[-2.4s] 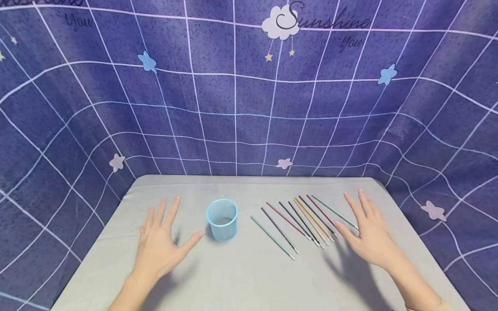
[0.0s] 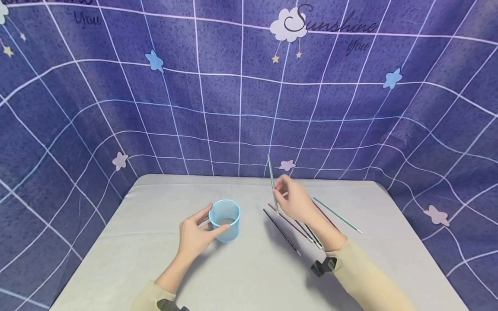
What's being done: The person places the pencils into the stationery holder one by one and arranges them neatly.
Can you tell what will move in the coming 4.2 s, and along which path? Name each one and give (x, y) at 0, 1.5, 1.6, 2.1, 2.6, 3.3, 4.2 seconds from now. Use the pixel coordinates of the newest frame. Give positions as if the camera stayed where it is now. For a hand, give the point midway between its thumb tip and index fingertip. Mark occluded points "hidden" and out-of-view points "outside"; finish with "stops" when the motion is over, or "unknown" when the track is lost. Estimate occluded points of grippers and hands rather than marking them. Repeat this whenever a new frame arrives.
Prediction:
teal pencil: (272, 184) (217, 204) stops
right hand: (268, 190) (214, 207) (213, 208) (215, 209) (214, 211) (242, 193) (270, 220)

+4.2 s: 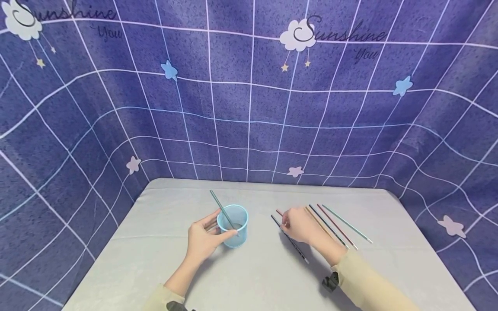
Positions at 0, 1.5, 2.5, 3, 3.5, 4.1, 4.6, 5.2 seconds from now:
dark blue pencil: (289, 238) (269, 181) (232, 195) (229, 207) stops
right hand: (277, 226) (265, 182) (227, 197) (225, 207) (223, 209) (238, 189) (271, 185) (288, 208)

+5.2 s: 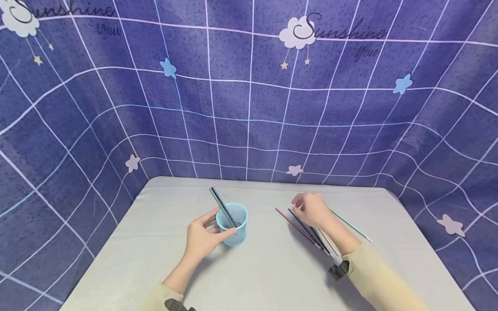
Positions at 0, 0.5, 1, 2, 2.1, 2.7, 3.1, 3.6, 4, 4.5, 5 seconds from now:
red pencil: (297, 228) (294, 224) (292, 224) (269, 172) (263, 171) (236, 197) (233, 204) (230, 205) stops
right hand: (288, 206) (284, 224) (286, 224) (262, 173) (259, 172) (232, 196) (227, 202) (226, 203) (226, 203) (227, 200) (253, 180)

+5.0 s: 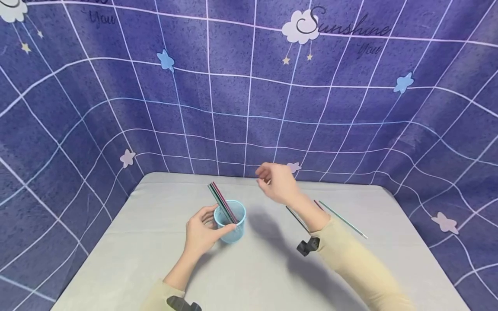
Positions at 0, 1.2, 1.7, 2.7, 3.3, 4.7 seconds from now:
dark blue pencil: (300, 222) (300, 222) (306, 228) (302, 213) (275, 187) (234, 199)
right hand: (252, 177) (293, 200) (294, 216) (290, 203) (269, 179) (228, 195)

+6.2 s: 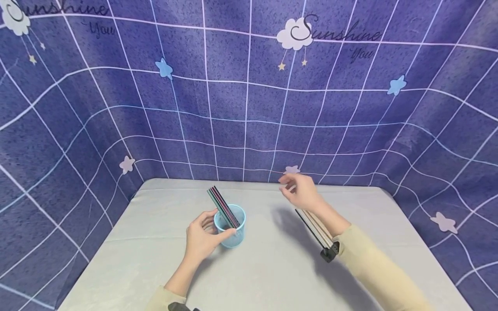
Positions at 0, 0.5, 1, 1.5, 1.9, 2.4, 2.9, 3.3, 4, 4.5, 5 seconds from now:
black pencil: (313, 232) (313, 232) (314, 233) (312, 232) (305, 211) (268, 180) (234, 201) (227, 210) (220, 211) stops
right hand: (275, 186) (292, 204) (298, 221) (301, 224) (296, 202) (265, 179) (230, 196) (223, 207) (215, 210) (239, 193) (280, 183)

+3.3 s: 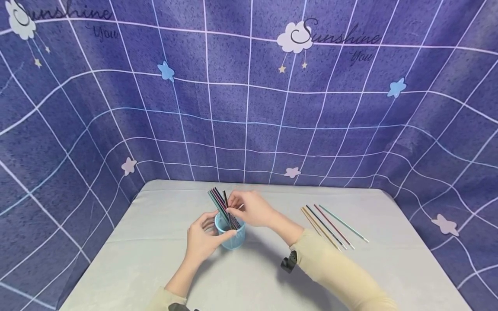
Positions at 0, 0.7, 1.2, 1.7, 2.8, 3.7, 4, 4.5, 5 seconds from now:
yellow pencil: (315, 227) (315, 227) (315, 227) (315, 227) (315, 227) (314, 230) (301, 206) (276, 183) (245, 193)
right hand: (223, 209) (215, 211) (239, 194) (280, 185) (307, 215) (308, 225) (298, 204) (270, 183) (240, 192)

